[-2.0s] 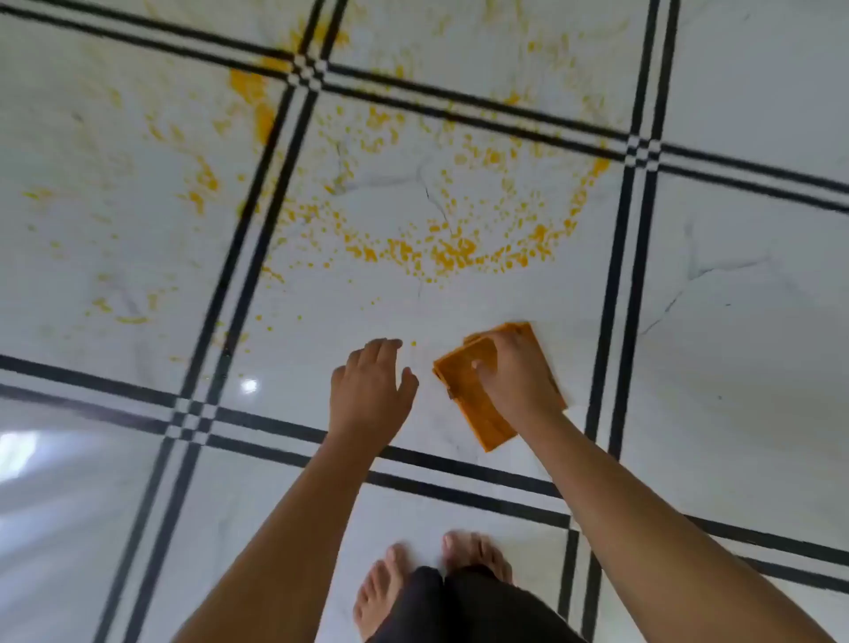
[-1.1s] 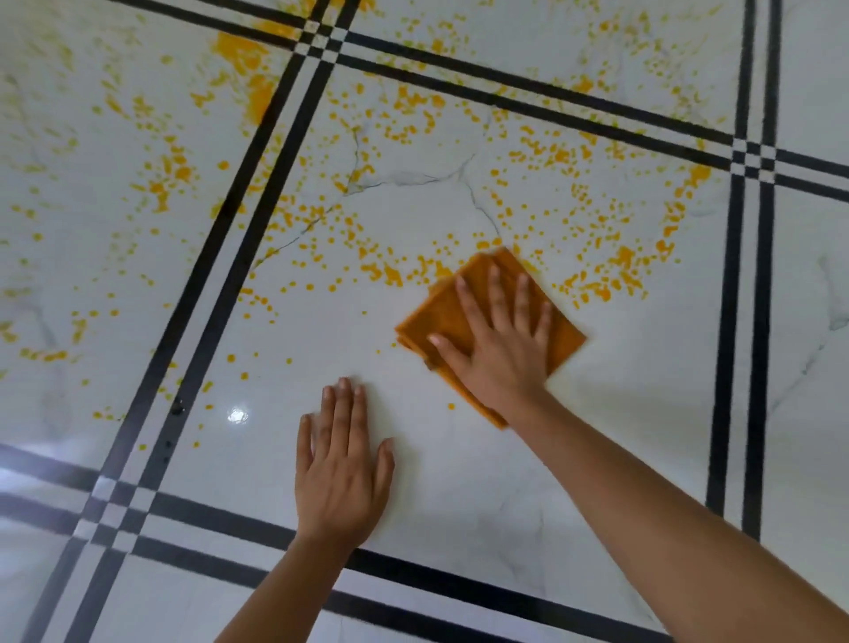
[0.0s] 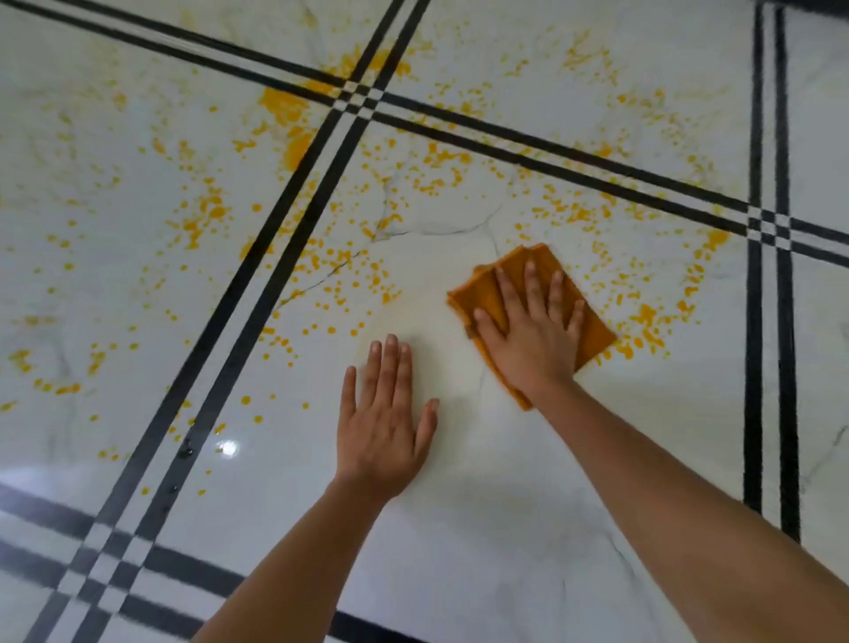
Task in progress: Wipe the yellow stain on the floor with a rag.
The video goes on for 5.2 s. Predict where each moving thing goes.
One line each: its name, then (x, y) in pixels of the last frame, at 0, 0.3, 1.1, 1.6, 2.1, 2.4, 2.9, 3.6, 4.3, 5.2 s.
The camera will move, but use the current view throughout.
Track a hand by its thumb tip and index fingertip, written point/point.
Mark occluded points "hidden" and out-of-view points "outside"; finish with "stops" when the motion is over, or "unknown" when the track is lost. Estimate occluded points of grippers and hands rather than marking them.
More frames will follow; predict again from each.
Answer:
orange rag: (528, 322) (613, 333) (606, 319) (672, 232) (686, 250) (723, 197) (801, 204) (757, 143) (729, 126) (718, 102)
left hand: (428, 389)/(397, 352) (493, 369)/(460, 334) (506, 355)/(477, 313) (561, 319)/(515, 291) (606, 277)/(556, 254) (638, 280)/(590, 256) (700, 229)/(657, 205) (699, 199)/(657, 175) (697, 202)/(656, 175) (762, 97)/(730, 66)
right hand: (477, 316)/(497, 272) (562, 313)/(588, 276) (568, 345)/(550, 299) (633, 242)/(619, 201) (655, 277)/(633, 233) (682, 204)/(675, 165) (768, 229)/(738, 195) (723, 146)/(710, 117) (694, 135)/(682, 104) (765, 61)/(764, 42)

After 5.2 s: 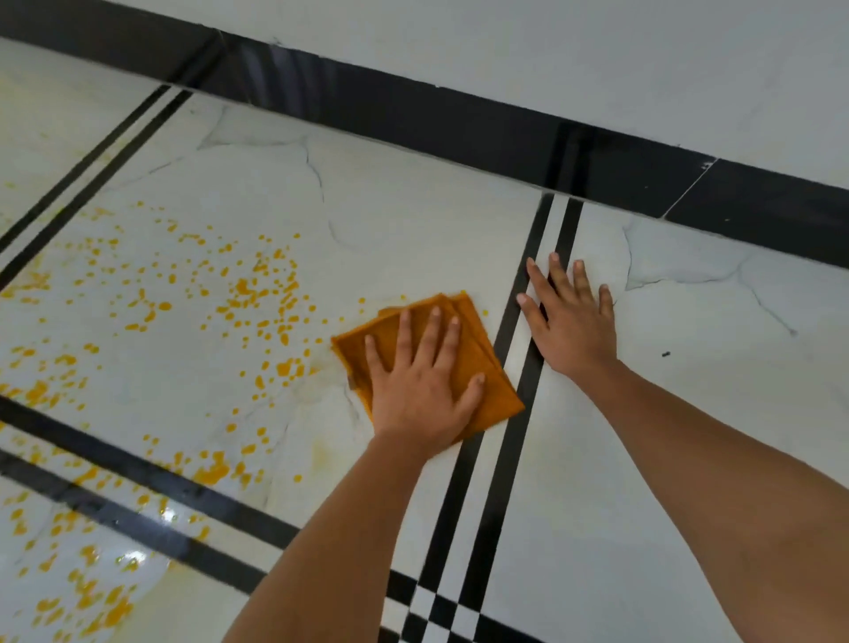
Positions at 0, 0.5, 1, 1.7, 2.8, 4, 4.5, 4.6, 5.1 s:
orange rag: (427, 371) (418, 297) (360, 345) (213, 389) (18, 627) (111, 497) (239, 372) (222, 326) (245, 262)
left hand: (483, 372)/(454, 312) (478, 290)/(441, 243) (419, 347)/(389, 290) (284, 383)/(251, 324) (100, 618)/(67, 533) (169, 491)/(153, 416) (292, 359)/(274, 306) (274, 304)/(246, 262) (297, 257)/(277, 215)
right hand: (522, 295)/(534, 257) (525, 293)/(535, 258) (474, 314)/(486, 274) (335, 380)/(339, 329) (151, 509)/(170, 445) (232, 404)/(252, 350) (325, 288)/(339, 240) (325, 263)/(337, 218) (327, 250)/(338, 213)

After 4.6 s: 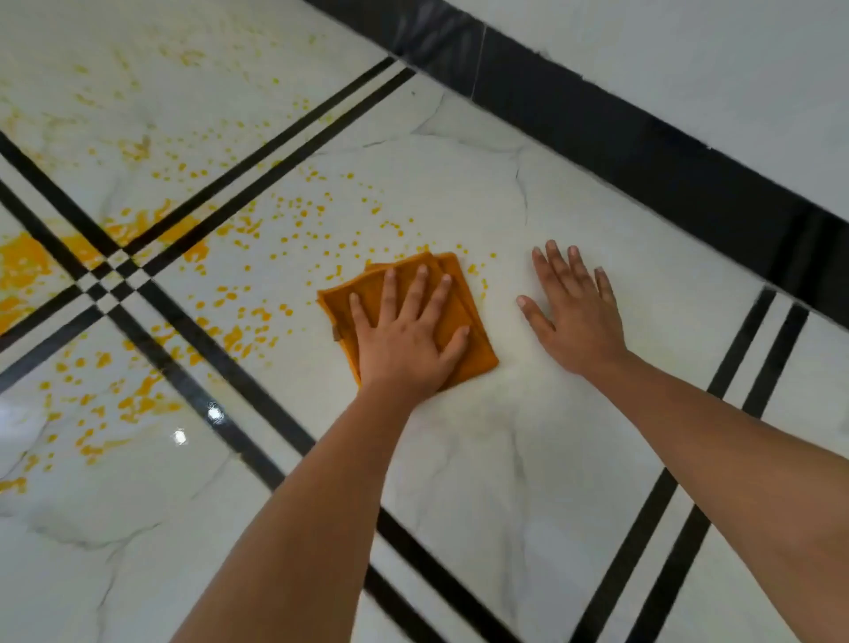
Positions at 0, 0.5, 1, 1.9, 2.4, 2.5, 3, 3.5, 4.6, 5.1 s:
orange rag: (406, 326) (440, 267) (444, 257) (396, 300) (403, 269) (406, 276) (341, 268) (191, 380) (92, 434) outside
left hand: (465, 324)/(444, 270) (491, 278)/(479, 227) (495, 263)/(478, 212) (368, 308)/(350, 268) (291, 344)/(257, 304) (280, 357)/(239, 325) (181, 423)/(119, 406) (144, 456)/(64, 450) outside outside
right hand: (522, 296)/(540, 249) (523, 281)/(535, 241) (521, 283)/(535, 245) (426, 278)/(451, 266) (330, 263)/(349, 241) (351, 260)/(374, 218) (287, 285)/(303, 229) (147, 427)/(125, 363) (3, 460)/(46, 384) outside

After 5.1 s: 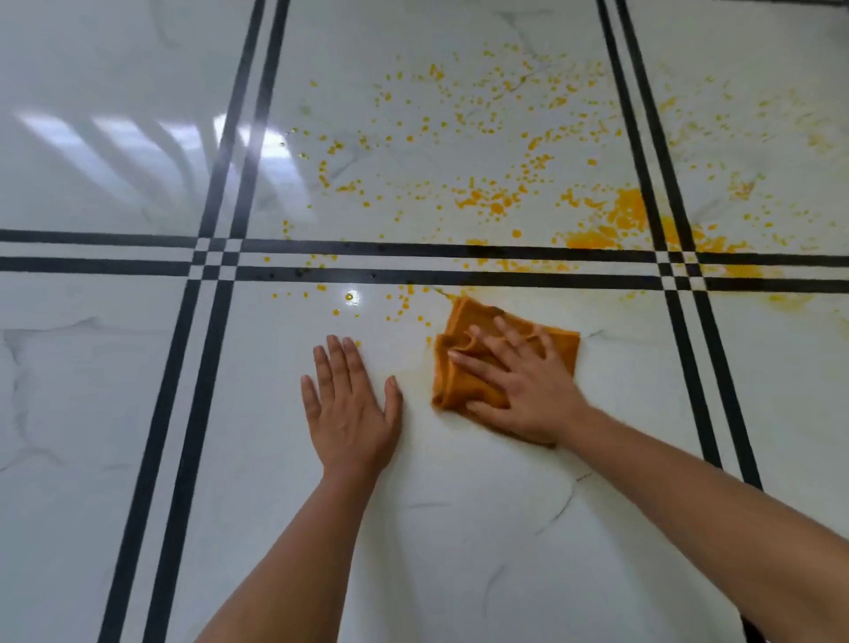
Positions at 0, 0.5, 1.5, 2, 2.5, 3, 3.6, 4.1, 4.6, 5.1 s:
orange rag: (504, 370) (484, 297) (345, 308) (303, 214) (347, 242) (453, 325) (586, 316) (751, 266) (826, 332) outside
left hand: (387, 378)/(339, 341) (387, 379)/(341, 342) (238, 306)/(199, 272) (247, 286)/(199, 257) (257, 316)/(217, 272) (355, 338)/(324, 285) (493, 302)/(466, 258) (649, 299)/(620, 253) (762, 296)/(735, 249) (834, 294)/(801, 245)
right hand: (465, 395)/(456, 341) (429, 299)/(450, 252) (304, 326)/(301, 275) (261, 236)/(262, 193) (302, 264)/(305, 216) (409, 347)/(414, 294) (559, 343)/(540, 297) (705, 254)/(721, 224) (785, 346)/(774, 303) outside

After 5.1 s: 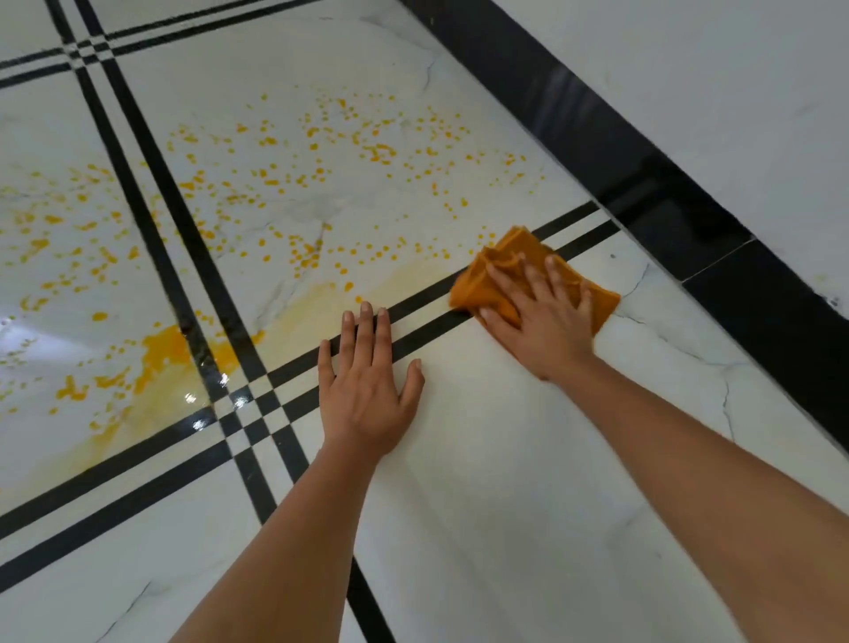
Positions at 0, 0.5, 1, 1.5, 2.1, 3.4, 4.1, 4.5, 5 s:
orange rag: (533, 294) (477, 281) (565, 248) (596, 282) (599, 269) (585, 265) (493, 294) (439, 318) (368, 377)
left hand: (414, 358)/(376, 302) (420, 341)/(375, 297) (419, 339)/(374, 293) (492, 325)/(459, 272) (492, 326)/(458, 275) (492, 327)/(457, 276) (417, 372)/(384, 321) (353, 398)/(317, 341) (277, 436)/(239, 382)
right hand: (484, 302)/(495, 256) (436, 308)/(430, 261) (518, 253)/(529, 216) (555, 272)/(570, 240) (560, 258)/(575, 232) (531, 264)/(555, 224) (443, 302)/(451, 260) (385, 336)/(393, 288) (323, 420)/(312, 363)

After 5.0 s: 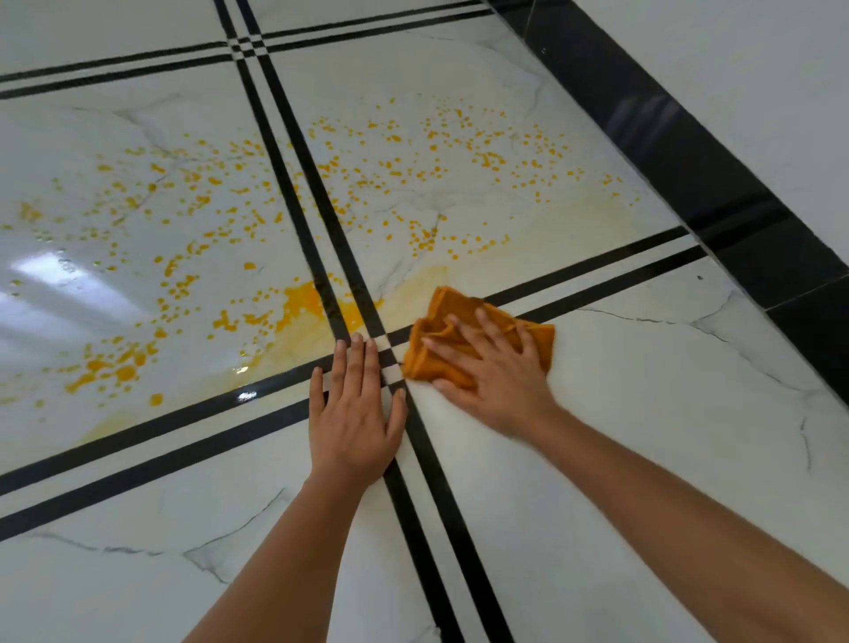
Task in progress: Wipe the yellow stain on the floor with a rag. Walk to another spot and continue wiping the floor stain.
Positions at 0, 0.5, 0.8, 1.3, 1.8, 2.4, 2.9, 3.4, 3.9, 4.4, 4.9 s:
orange rag: (478, 349) (472, 387) (430, 421) (355, 428) hidden hidden hidden hidden hidden outside (82, 223)
left hand: (399, 386)/(365, 337) (310, 473)/(276, 410) (292, 504)/(255, 441) (265, 449)/(249, 408) unknown
right hand: (436, 380)/(427, 331) (427, 407)/(423, 356) (382, 430)/(380, 397) (339, 378)/(359, 369) unknown

